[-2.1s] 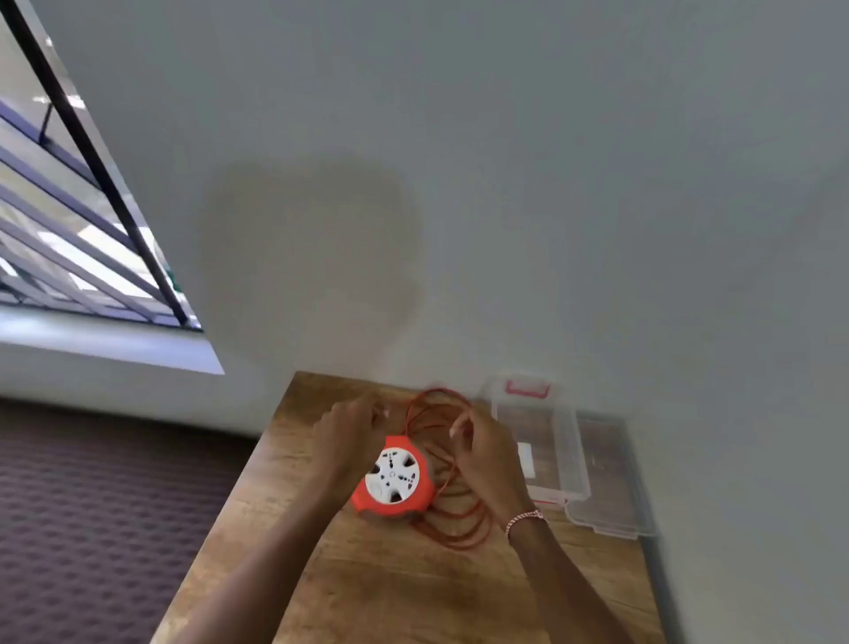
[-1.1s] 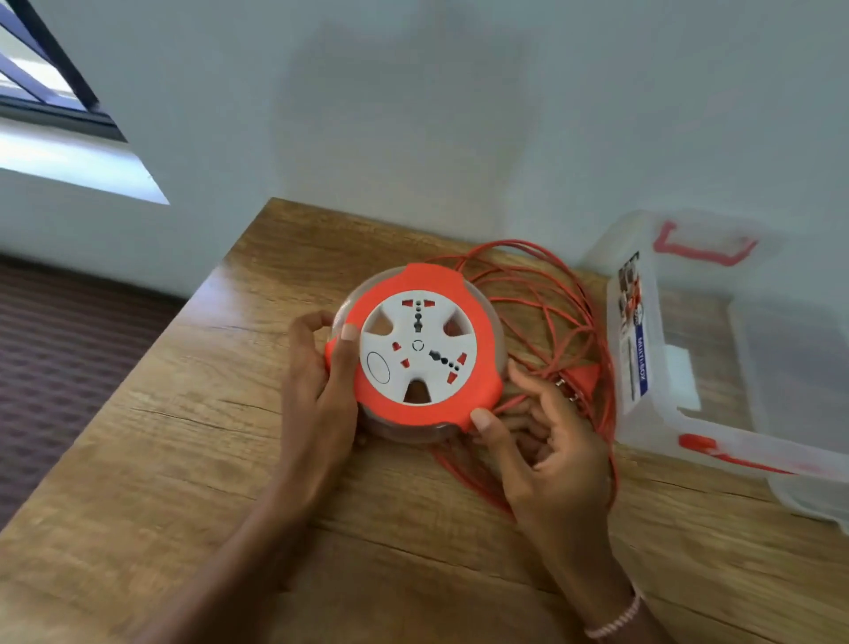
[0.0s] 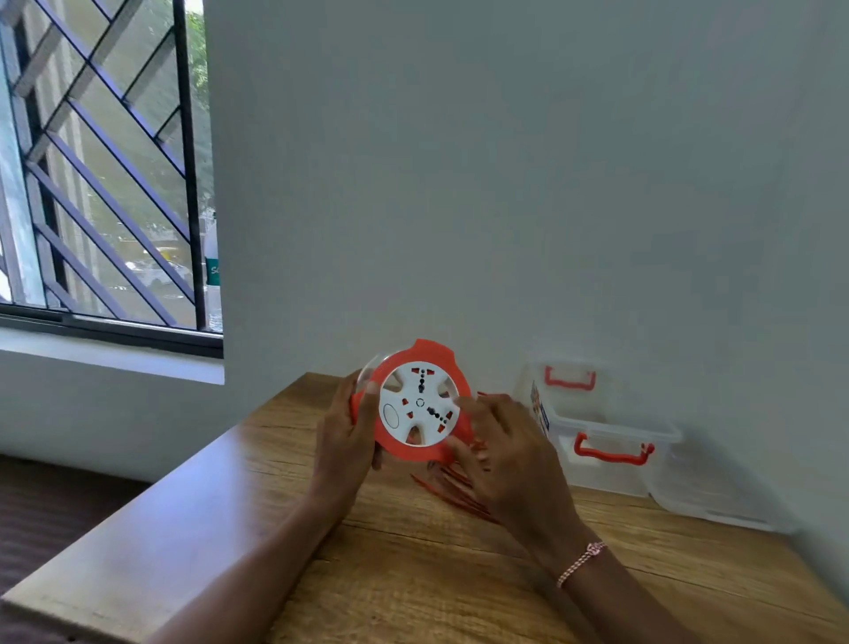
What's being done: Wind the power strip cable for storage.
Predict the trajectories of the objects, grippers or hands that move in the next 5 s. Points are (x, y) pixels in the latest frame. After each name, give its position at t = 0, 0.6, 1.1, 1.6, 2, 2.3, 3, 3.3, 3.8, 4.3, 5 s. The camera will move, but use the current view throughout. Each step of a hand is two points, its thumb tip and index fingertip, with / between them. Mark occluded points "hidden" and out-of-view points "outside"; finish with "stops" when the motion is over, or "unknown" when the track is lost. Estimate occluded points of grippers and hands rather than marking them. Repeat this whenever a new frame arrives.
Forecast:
orange and white power strip reel with cable: (418, 402) (432, 415) (438, 421) (428, 416) (433, 419) (424, 403) (407, 413) (410, 409) (415, 415) (425, 418) (422, 431)
left hand: (372, 385)/(378, 370) (396, 388)/(397, 363) (396, 391)/(397, 368) (391, 385)/(392, 366) (394, 385)/(393, 360) (375, 382)/(375, 360) (352, 378)/(366, 368) (352, 378)/(365, 366) (373, 381)/(381, 372) (387, 378)/(391, 359) (382, 373)/(394, 376)
right hand: (446, 439)/(457, 397) (425, 446)/(433, 386) (417, 428)/(450, 387) (438, 456)/(436, 400) (430, 446)/(430, 388) (451, 389)/(467, 385) (464, 544)/(450, 516) (472, 504)/(468, 505) (435, 430)/(425, 390) (405, 427)/(436, 385) (458, 427)/(459, 408)

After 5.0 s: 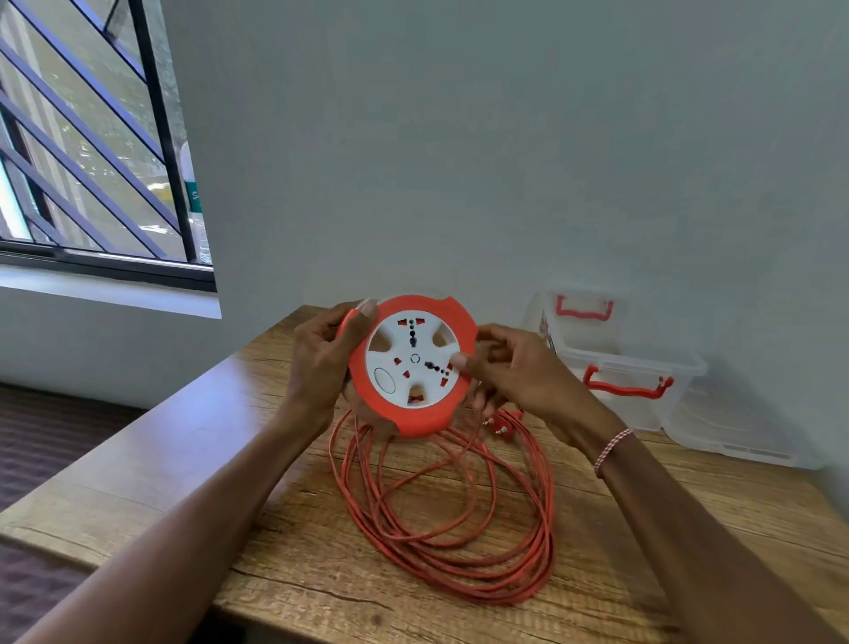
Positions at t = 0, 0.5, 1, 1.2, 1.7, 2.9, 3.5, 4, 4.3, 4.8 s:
orange and white power strip reel with cable: (411, 363) (418, 324) (425, 342) (430, 347) (420, 351) (425, 347) (422, 351) (428, 343) (417, 333) (430, 338)
left hand: (366, 300)/(381, 304) (366, 305)/(383, 318) (388, 316)/(399, 297) (390, 318)/(397, 299) (383, 316)/(399, 302) (385, 312)/(406, 300) (380, 312)/(398, 297) (386, 312)/(399, 293) (372, 304)/(385, 291) (389, 312)/(395, 282)
right hand: (453, 359)/(456, 339) (455, 334)/(468, 329) (406, 360)/(439, 310) (422, 325)/(455, 327) (427, 387)/(410, 325) (404, 345)/(445, 314) (439, 378)/(408, 329) (420, 326)/(457, 314) (430, 373)/(417, 312) (424, 322)/(462, 312)

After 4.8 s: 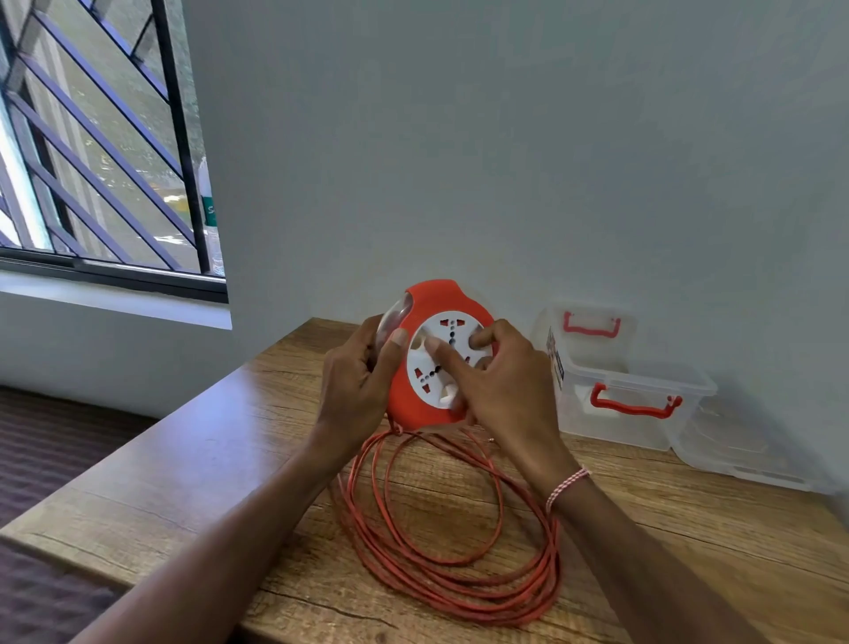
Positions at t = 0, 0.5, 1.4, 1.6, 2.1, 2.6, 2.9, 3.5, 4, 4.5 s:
left hand: (398, 328)/(404, 298) (394, 323)/(411, 305) (386, 337)/(391, 346) (389, 337)/(393, 346) (399, 314)/(399, 334) (395, 317)/(392, 339) (392, 321)/(390, 342) (407, 324)/(404, 344) (399, 322)/(394, 341) (395, 320)/(391, 344)
right hand: (431, 338)/(470, 329) (423, 387)/(439, 325) (452, 383)/(437, 310) (447, 381)/(437, 304) (453, 390)/(436, 328) (410, 361)/(454, 328) (430, 369)/(443, 329) (424, 354)/(468, 335) (453, 402)/(420, 345) (434, 375)/(447, 324)

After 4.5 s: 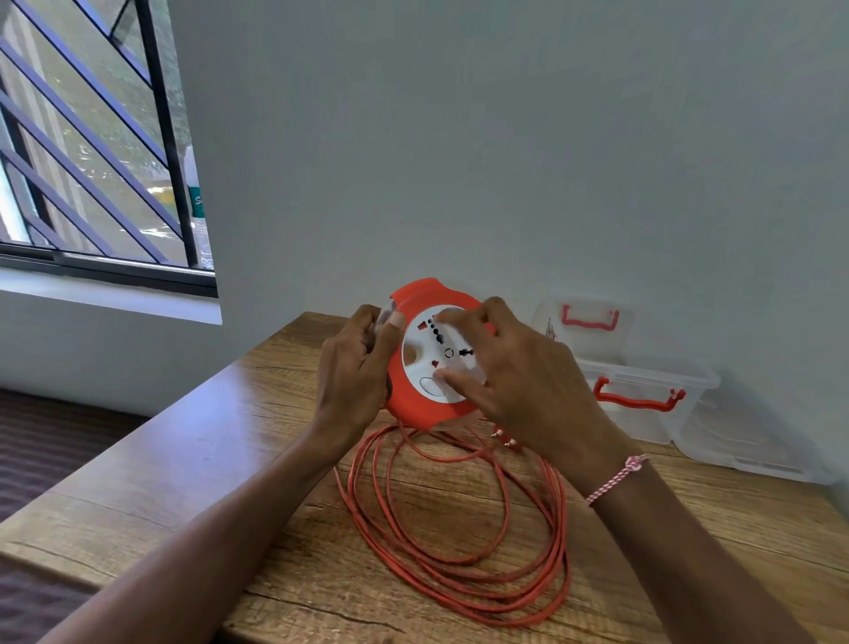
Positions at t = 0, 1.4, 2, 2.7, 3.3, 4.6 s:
right hand: (437, 370)/(450, 317) (442, 371)/(434, 320) (424, 349)/(465, 319) (468, 393)/(425, 335) (424, 384)/(434, 320) (432, 356)/(467, 327)

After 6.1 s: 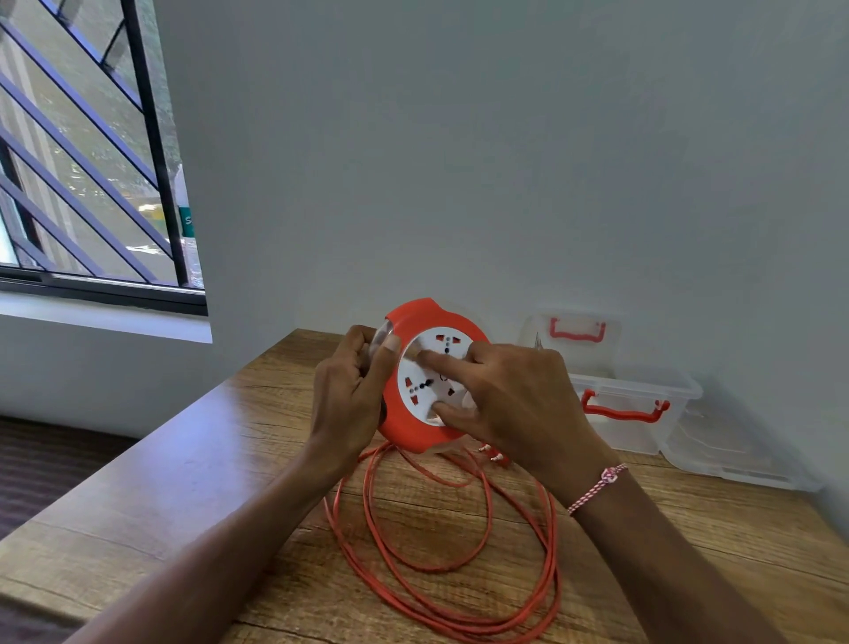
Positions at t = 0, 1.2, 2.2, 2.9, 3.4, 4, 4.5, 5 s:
right hand: (425, 406)/(426, 341) (415, 367)/(458, 339) (421, 358)/(463, 339) (413, 377)/(455, 340) (439, 402)/(429, 347) (421, 363)/(463, 346) (440, 406)/(423, 348) (424, 362)/(462, 353)

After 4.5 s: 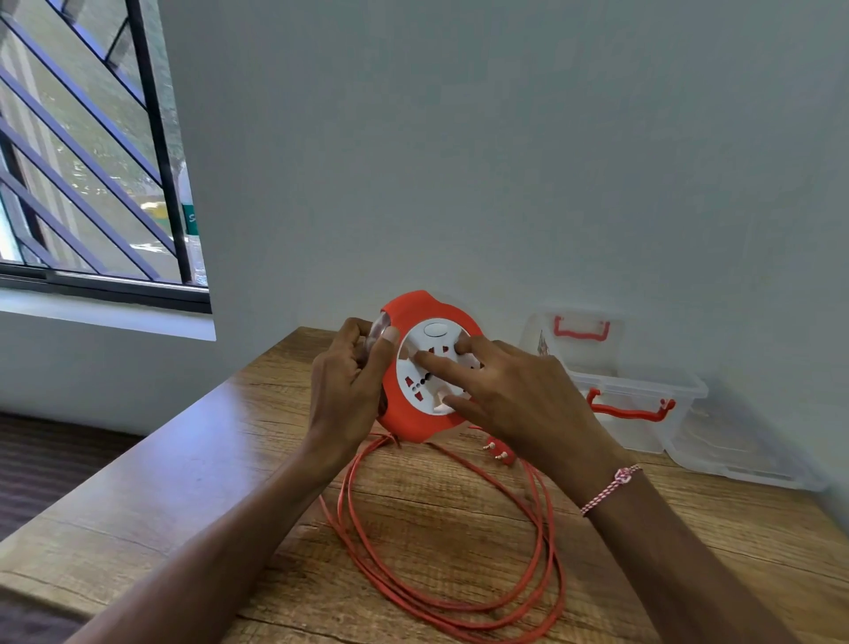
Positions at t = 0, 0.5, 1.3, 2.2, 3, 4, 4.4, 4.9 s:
orange and white power strip reel with cable: (431, 367) (445, 379) (443, 374) (446, 375) (432, 370) (430, 361) (434, 361) (445, 366)
left hand: (391, 329)/(387, 344) (411, 342)/(398, 359) (404, 336)/(394, 355) (407, 339)/(398, 355) (392, 335)/(388, 345) (385, 329)/(384, 345) (388, 331)/(389, 336) (404, 332)/(392, 347)
right hand: (445, 404)/(428, 346) (430, 360)/(467, 351) (423, 373)/(459, 340) (428, 358)/(468, 348) (428, 404)/(421, 335) (434, 382)/(443, 330) (454, 402)/(428, 341) (439, 339)/(470, 345)

